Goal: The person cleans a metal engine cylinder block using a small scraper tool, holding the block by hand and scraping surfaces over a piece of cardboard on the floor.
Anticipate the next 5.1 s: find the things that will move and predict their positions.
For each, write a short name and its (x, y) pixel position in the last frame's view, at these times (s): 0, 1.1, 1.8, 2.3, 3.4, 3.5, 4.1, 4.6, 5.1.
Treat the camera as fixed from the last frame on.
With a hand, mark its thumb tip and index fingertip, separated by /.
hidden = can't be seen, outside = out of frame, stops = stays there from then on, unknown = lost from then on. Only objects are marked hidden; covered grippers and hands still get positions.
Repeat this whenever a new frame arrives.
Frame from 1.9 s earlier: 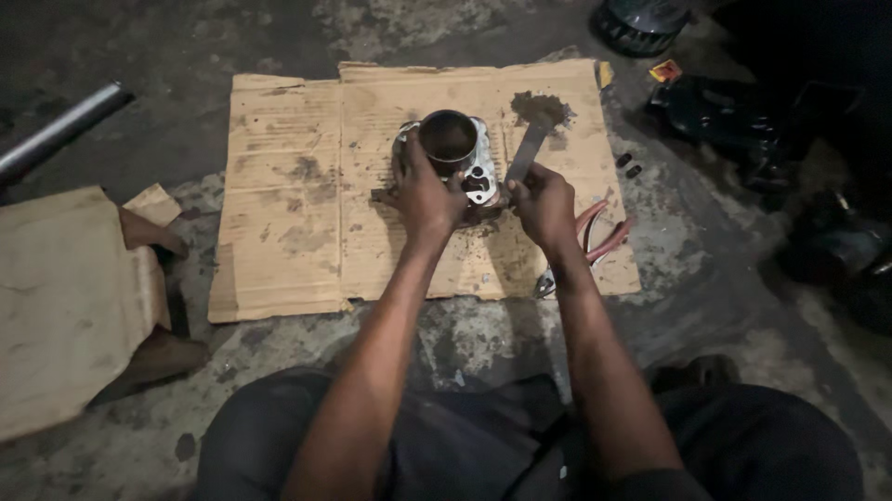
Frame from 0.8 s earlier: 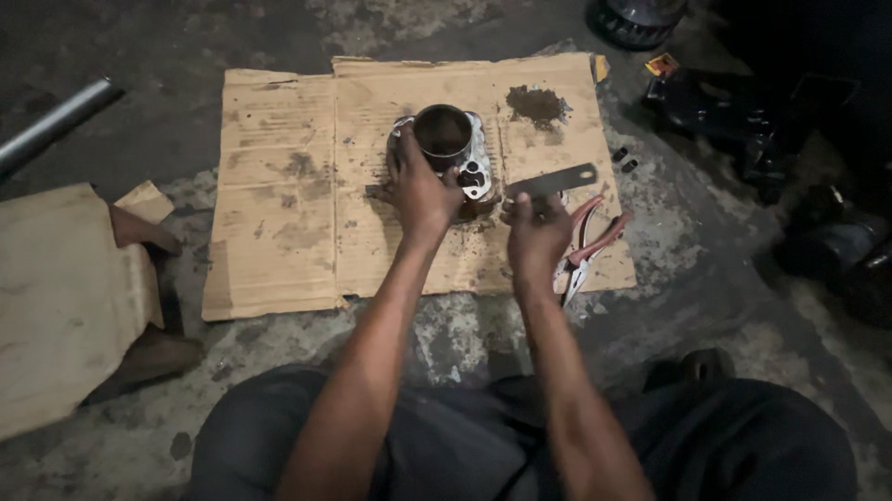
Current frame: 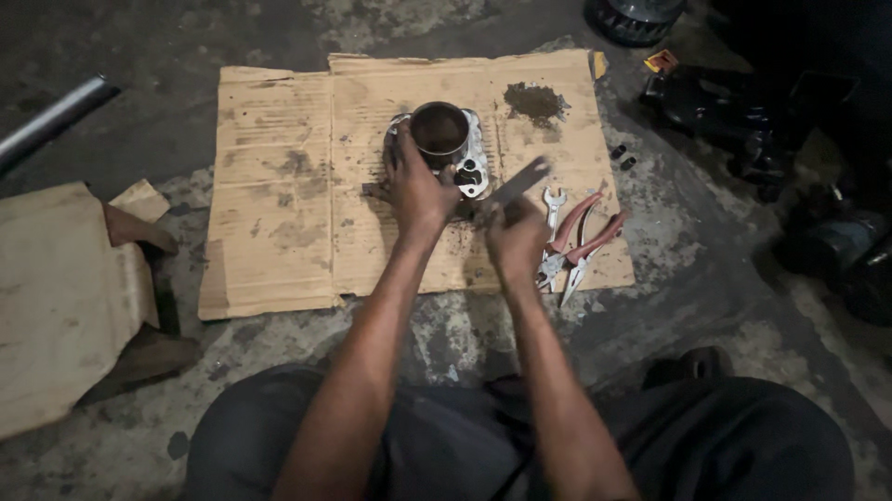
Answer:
finned metal engine cylinder block: (440, 156) (438, 156) (438, 157) (442, 153) (449, 193) (452, 192) (462, 185) (457, 179) (457, 178)
flat metal scraper blade: (517, 185) (536, 170) (537, 169) (527, 188) (590, 145) (590, 146) (622, 163) (586, 158) (566, 179)
left hand: (450, 171)/(400, 119) (448, 175)/(396, 125) (448, 175)/(397, 127) (469, 162)/(411, 111) (462, 155)/(429, 135) (471, 150)/(429, 139) (482, 147)/(428, 131) (475, 140)/(429, 137) (475, 138)/(432, 129)
right hand: (497, 205)/(502, 206) (504, 194)/(517, 200) (504, 186)/(508, 199) (495, 199)/(498, 211) (549, 160)/(540, 160) (552, 160)/(540, 162) (587, 159)/(596, 158) (567, 159)/(573, 157) (546, 172)/(553, 180)

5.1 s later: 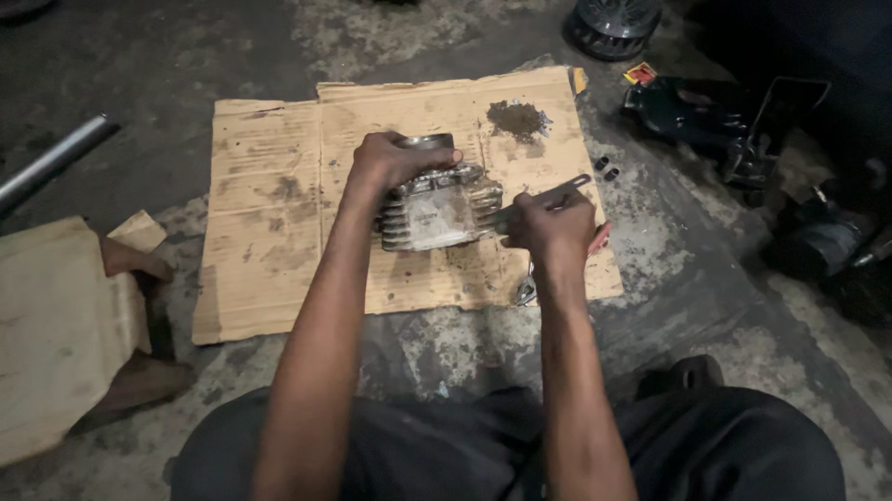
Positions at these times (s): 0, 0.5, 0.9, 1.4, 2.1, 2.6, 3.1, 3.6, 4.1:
flat metal scraper blade: (541, 200) (543, 211) (506, 233) (545, 203) (549, 201) (545, 199) (540, 203) (538, 201) (535, 196)
left hand: (452, 163)/(412, 153) (455, 166)/(409, 152) (454, 160)/(412, 152) (452, 166)/(412, 151) (439, 155)/(401, 138) stops
right hand: (521, 194)/(529, 201) (520, 197)/(524, 206) (479, 237)/(489, 249) (527, 203)/(526, 196) (523, 192)/(558, 170) (521, 195)/(555, 184) (522, 196)/(554, 188) (517, 199)/(548, 190) (518, 190)/(548, 183)

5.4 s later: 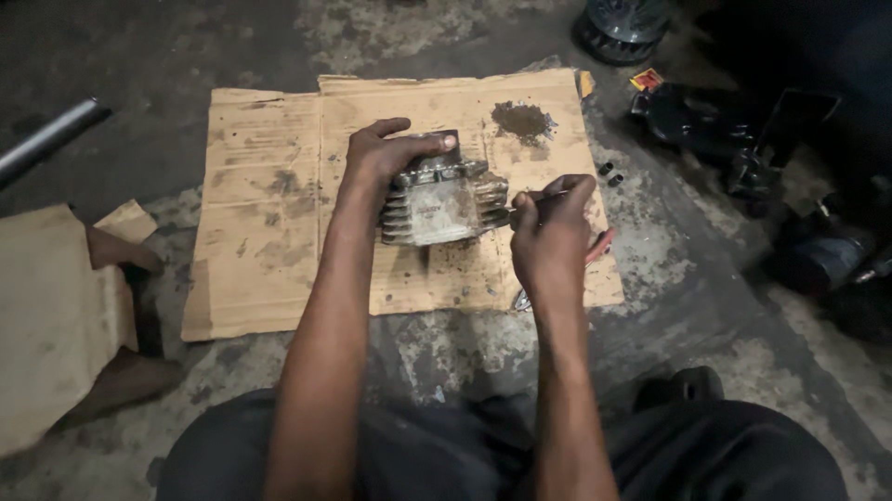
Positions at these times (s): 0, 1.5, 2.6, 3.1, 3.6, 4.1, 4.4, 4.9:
flat metal scraper blade: (544, 196) (519, 219) (570, 220) (537, 208) (542, 191) (542, 192) (557, 202) (535, 209)
right hand: (526, 197)/(558, 187) (509, 213)/(542, 206) (553, 198)/(575, 205) (520, 195)/(542, 201) (520, 176)/(538, 179) (533, 186)/(547, 182) (565, 185)/(577, 192) (510, 198)/(537, 210)

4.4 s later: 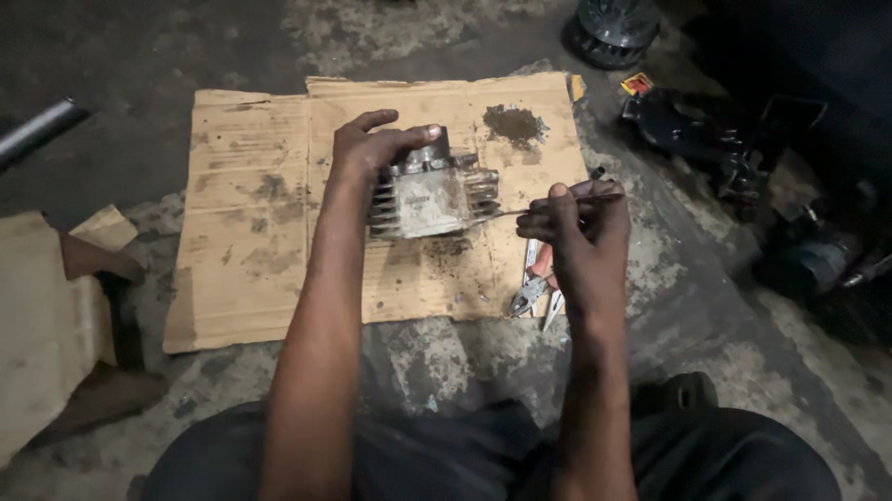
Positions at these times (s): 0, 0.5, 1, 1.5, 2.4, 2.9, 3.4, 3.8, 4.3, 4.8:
finned metal engine cylinder block: (429, 191) (431, 190) (432, 194) (433, 195) (435, 198) (437, 203) stops
flat metal scraper blade: (552, 207) (531, 215) (562, 215) (546, 188) (561, 199) (535, 199) (547, 197) (548, 196) (552, 197) (539, 200)
left hand: (431, 137)/(398, 119) (432, 137)/(399, 120) (434, 141)/(400, 120) (434, 143)/(405, 123) (436, 146)/(407, 127) (441, 152)/(416, 130) stops
right hand: (560, 191)/(572, 198) (505, 203)/(532, 216) (549, 189)/(577, 175) (518, 187)/(545, 182) (550, 194)/(555, 195) (524, 188)/(541, 190) (528, 186)/(543, 181) (521, 189)/(549, 186) (541, 192)/(560, 181) (540, 188)/(565, 182)

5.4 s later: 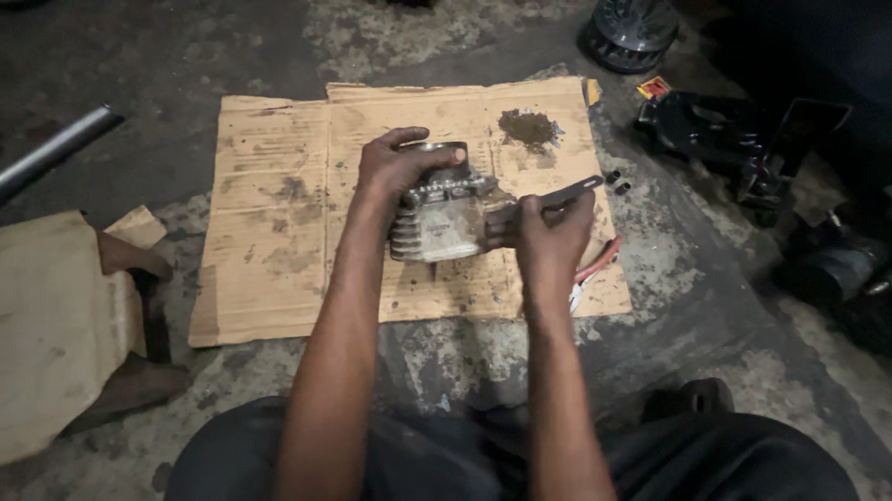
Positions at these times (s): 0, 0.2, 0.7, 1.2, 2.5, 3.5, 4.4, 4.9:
flat metal scraper blade: (545, 203) (570, 193) (533, 200) (574, 196) (576, 188) (520, 192) (517, 196) (520, 177)
right hand: (528, 193)/(558, 186) (556, 187)/(575, 188) (531, 192)/(536, 199) (550, 191)/(552, 193) (555, 189)/(546, 205) (512, 204)/(508, 185) (505, 202)/(503, 186) (507, 196)/(513, 191)

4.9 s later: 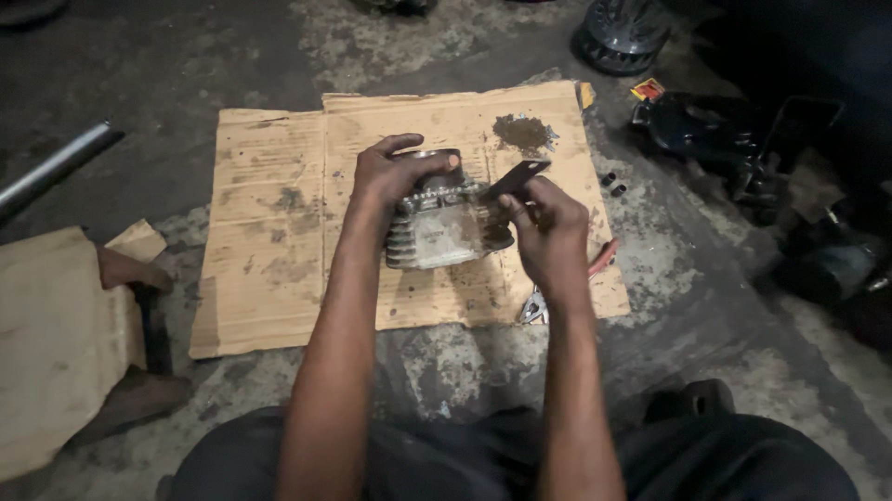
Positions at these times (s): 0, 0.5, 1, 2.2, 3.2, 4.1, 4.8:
flat metal scraper blade: (514, 180) (506, 195) (540, 174) (528, 169) (540, 177) (508, 203) (507, 200)
right hand: (502, 199)/(508, 194) (502, 203)/(497, 187) (503, 192)/(515, 182) (497, 190)/(503, 189) (505, 192)/(511, 186) (486, 201)/(498, 191) (484, 200)/(495, 199)

